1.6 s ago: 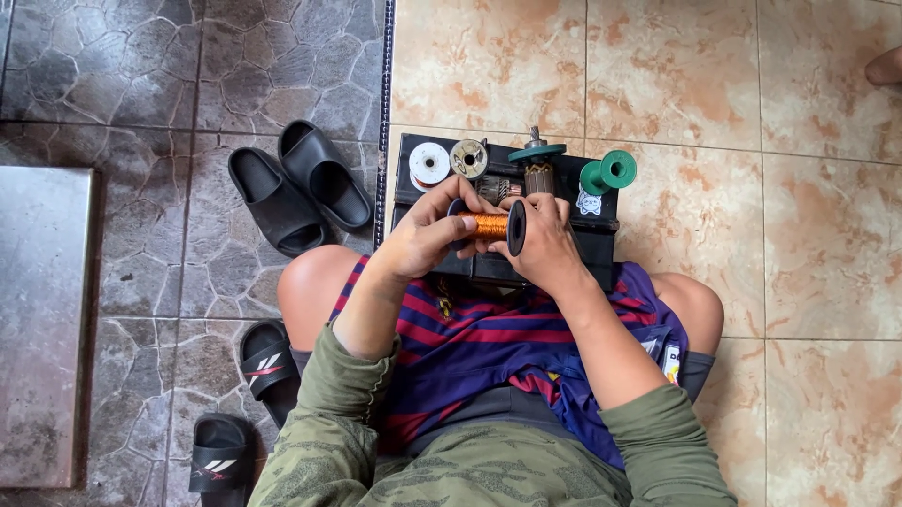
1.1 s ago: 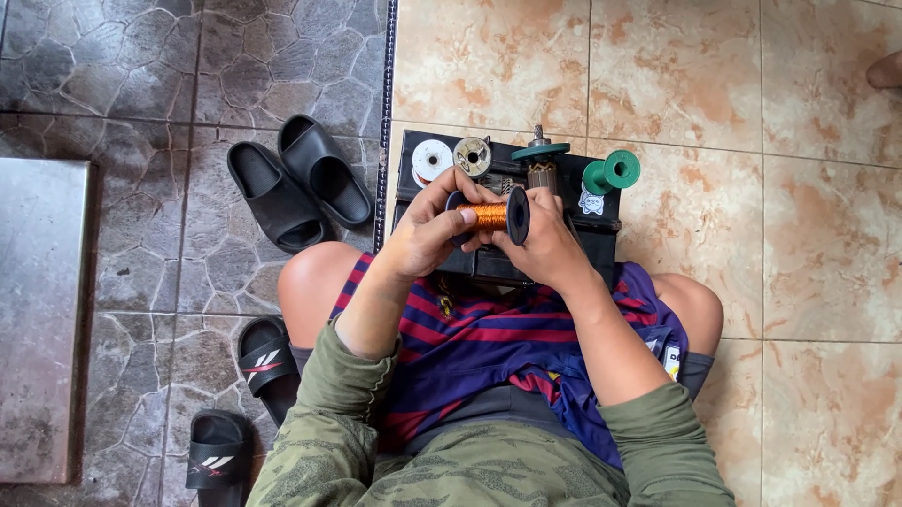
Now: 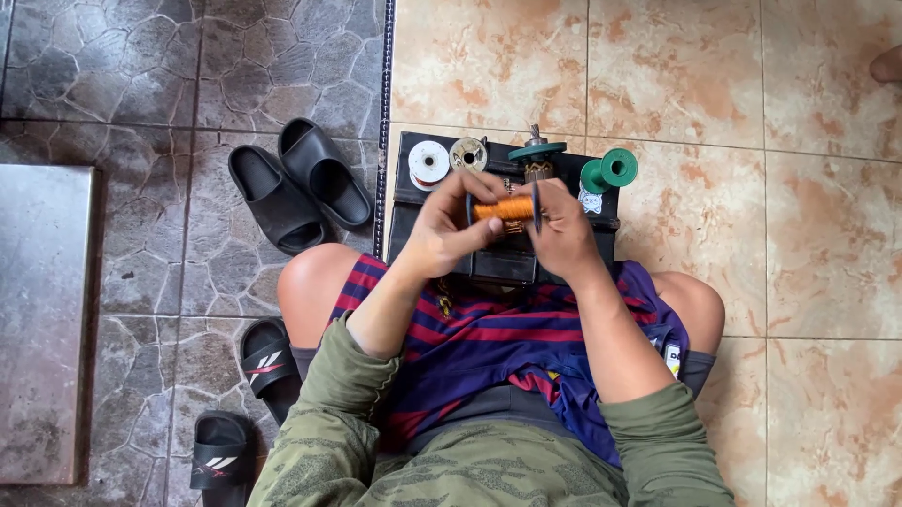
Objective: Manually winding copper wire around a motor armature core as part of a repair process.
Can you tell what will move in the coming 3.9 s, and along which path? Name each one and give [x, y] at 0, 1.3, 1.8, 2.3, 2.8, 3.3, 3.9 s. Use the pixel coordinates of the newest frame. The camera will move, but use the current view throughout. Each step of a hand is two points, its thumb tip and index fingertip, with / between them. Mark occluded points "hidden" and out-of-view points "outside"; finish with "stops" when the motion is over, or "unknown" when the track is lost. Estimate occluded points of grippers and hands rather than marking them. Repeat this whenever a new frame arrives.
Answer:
blue spool of copper wire: [503, 208] [485, 229] [474, 182] [493, 233] [466, 175] [484, 223] [449, 174]
left hand: [502, 228]/[495, 204] [479, 227]/[493, 199] [473, 193]/[450, 179] [484, 239]/[490, 218] [472, 188]/[458, 167] [480, 235]/[480, 209] [456, 187]/[437, 159]
right hand: [513, 204]/[509, 202] [505, 210]/[501, 210] [496, 225]/[491, 226] [514, 205]/[508, 206] [497, 240]/[493, 238] [496, 207]/[490, 210] [482, 248]/[478, 247]

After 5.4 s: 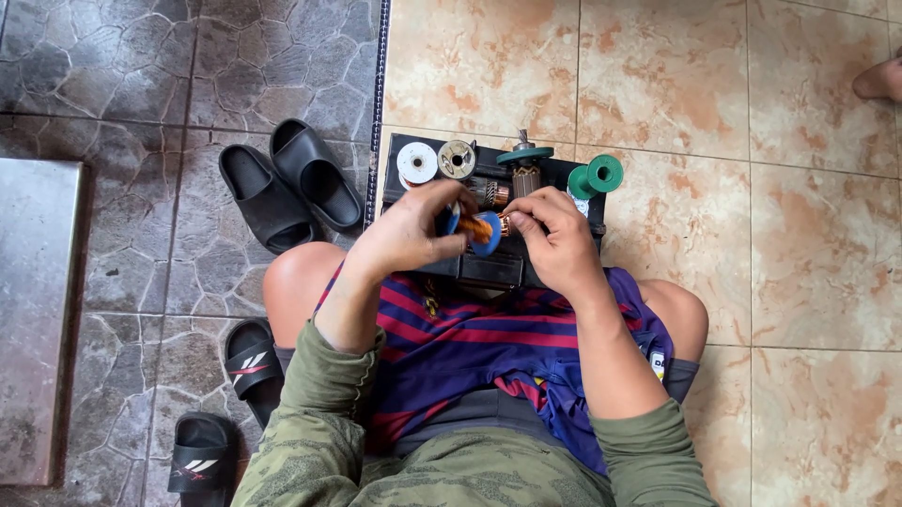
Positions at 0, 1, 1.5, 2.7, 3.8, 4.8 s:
blue spool of copper wire: [472, 228] [487, 229] [455, 225] [465, 223] [460, 231] [461, 205]
left hand: [469, 239]/[472, 214] [484, 239]/[477, 200] [464, 237]/[464, 200] [459, 219]/[452, 206] [453, 223]/[459, 202] [465, 213]/[469, 185]
right hand: [514, 212]/[505, 214] [494, 207]/[486, 210] [485, 232]/[478, 226] [478, 253]/[475, 229] [484, 208]/[472, 209] [497, 226]/[490, 222]

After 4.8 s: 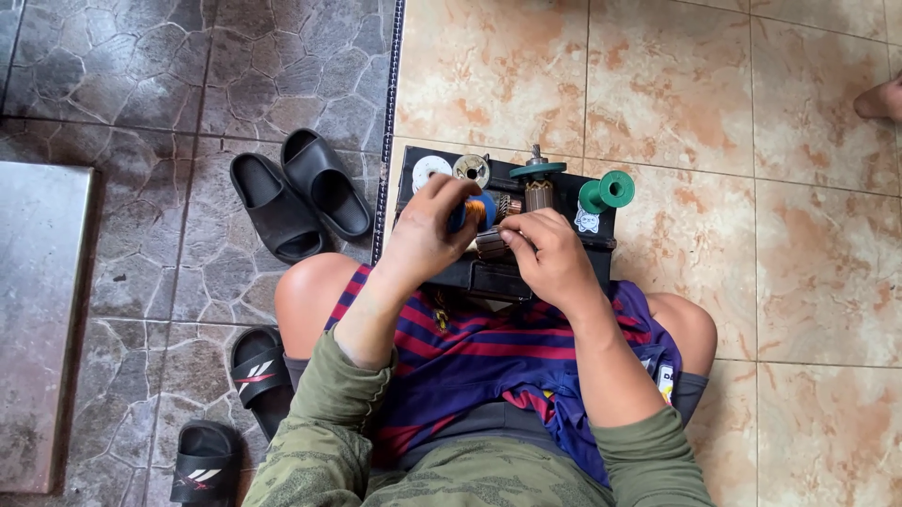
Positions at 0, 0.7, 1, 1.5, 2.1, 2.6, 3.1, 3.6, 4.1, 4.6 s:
blue spool of copper wire: [472, 213] [451, 192] [468, 211] [481, 225] [470, 200] [480, 243] [459, 188] [483, 224] [471, 193] [465, 221]
left hand: [476, 220]/[481, 192] [458, 201]/[424, 187] [468, 230]/[468, 208] [484, 239]/[472, 212] [473, 212]/[446, 190] [475, 243]/[486, 216] [466, 198]/[450, 172] [482, 231]/[469, 206] [477, 206]/[461, 183] [466, 242]/[474, 191]
right hand: [507, 233]/[501, 229] [483, 242]/[480, 237] [502, 236]/[499, 232] [499, 224]/[488, 219] [478, 236]/[469, 227] [509, 227]/[498, 226] [489, 242]/[480, 238] [504, 211]/[493, 215] [473, 240]/[468, 230] [494, 237]/[486, 236]

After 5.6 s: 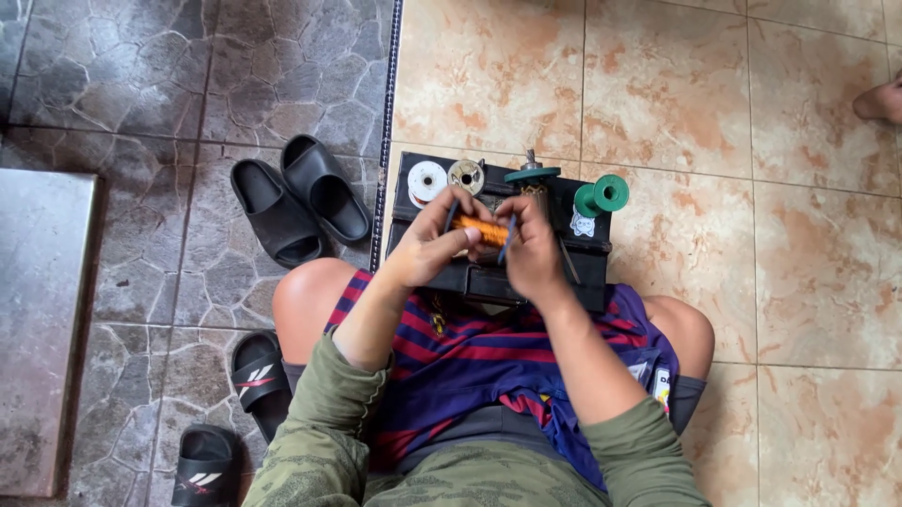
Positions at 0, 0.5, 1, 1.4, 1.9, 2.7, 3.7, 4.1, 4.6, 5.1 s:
blue spool of copper wire: [481, 230] [485, 227] [524, 256] [498, 265] [478, 239] [503, 212] [488, 219] [480, 215] [488, 247] [468, 196]
left hand: [475, 231]/[471, 210] [486, 245]/[479, 216] [523, 301]/[529, 274] [516, 294]/[474, 240] [497, 277]/[469, 263] [483, 224]/[483, 190] [478, 260]/[470, 225] [470, 241]/[461, 211] [469, 258]/[482, 234] [472, 240]/[461, 213]
right hand: [506, 218]/[496, 214] [500, 248]/[495, 245] [515, 265]/[500, 262] [493, 287]/[501, 259] [483, 279]/[481, 261] [510, 245]/[509, 239] [484, 245]/[481, 244] [480, 248]/[476, 241] [517, 227]/[517, 215] [497, 229]/[504, 222]

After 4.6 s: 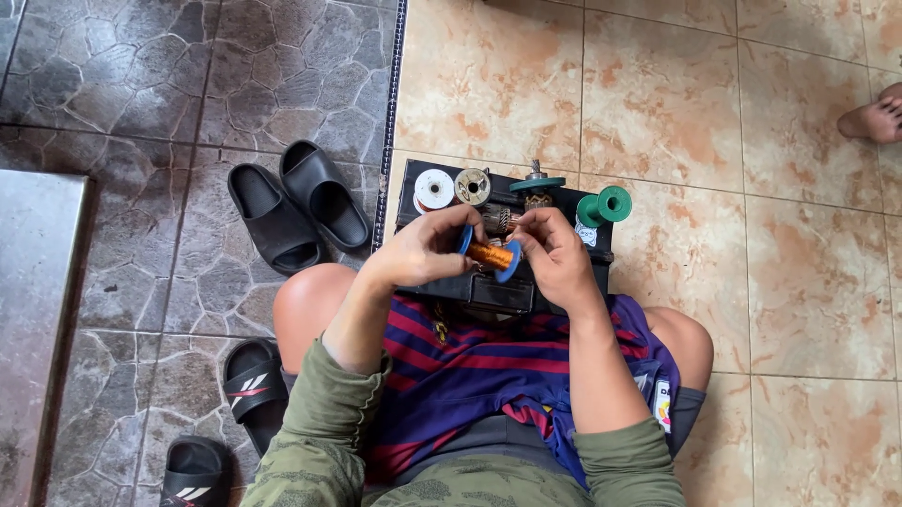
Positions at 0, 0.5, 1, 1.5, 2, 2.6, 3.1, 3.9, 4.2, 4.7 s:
blue spool of copper wire: [489, 253] [472, 201] [480, 219] [493, 249] [477, 230] [478, 220] [487, 212] [494, 221] [489, 217] [484, 221]
left hand: [470, 264]/[483, 241] [475, 245]/[464, 219] [474, 248]/[464, 218] [476, 257]/[481, 232] [470, 272]/[474, 240] [469, 252]/[462, 221] [474, 235]/[467, 202] [483, 259]/[474, 226] [479, 252]/[467, 220] [472, 244]/[464, 209]
right hand: [517, 234]/[518, 222] [498, 235]/[506, 229] [483, 249]/[480, 243] [518, 241]/[513, 240] [513, 239]/[515, 232] [477, 246]/[474, 240] [514, 253]/[509, 252] [500, 246]/[518, 244] [485, 246]/[489, 244] [491, 266]/[495, 261]

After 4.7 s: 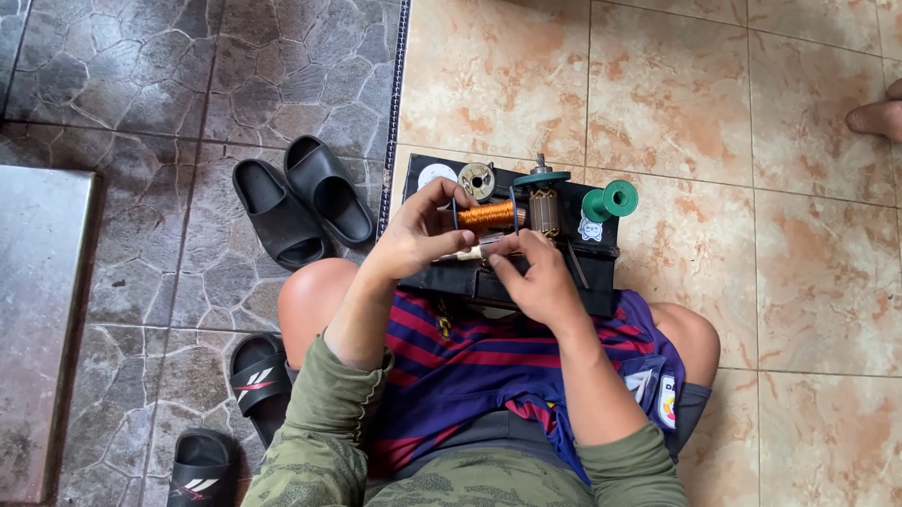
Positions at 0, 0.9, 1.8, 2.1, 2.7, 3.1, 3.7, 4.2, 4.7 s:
blue spool of copper wire: [485, 215] [488, 220] [487, 223] [489, 223] [478, 248] [486, 210] [471, 229] [487, 226] [479, 217]
left hand: [473, 239]/[464, 204] [483, 256]/[466, 221] [479, 248]/[468, 213] [481, 247]/[471, 213] [480, 276]/[482, 237] [481, 248]/[464, 209] [451, 227]/[455, 204] [484, 266]/[474, 229] [474, 247]/[456, 217]
right hand: [492, 261]/[496, 256] [495, 245]/[508, 236] [497, 258]/[494, 253] [494, 250]/[493, 248] [514, 239]/[521, 223] [495, 235]/[521, 246] [501, 256]/[498, 248] [500, 251]/[513, 249] [487, 242]/[488, 239]

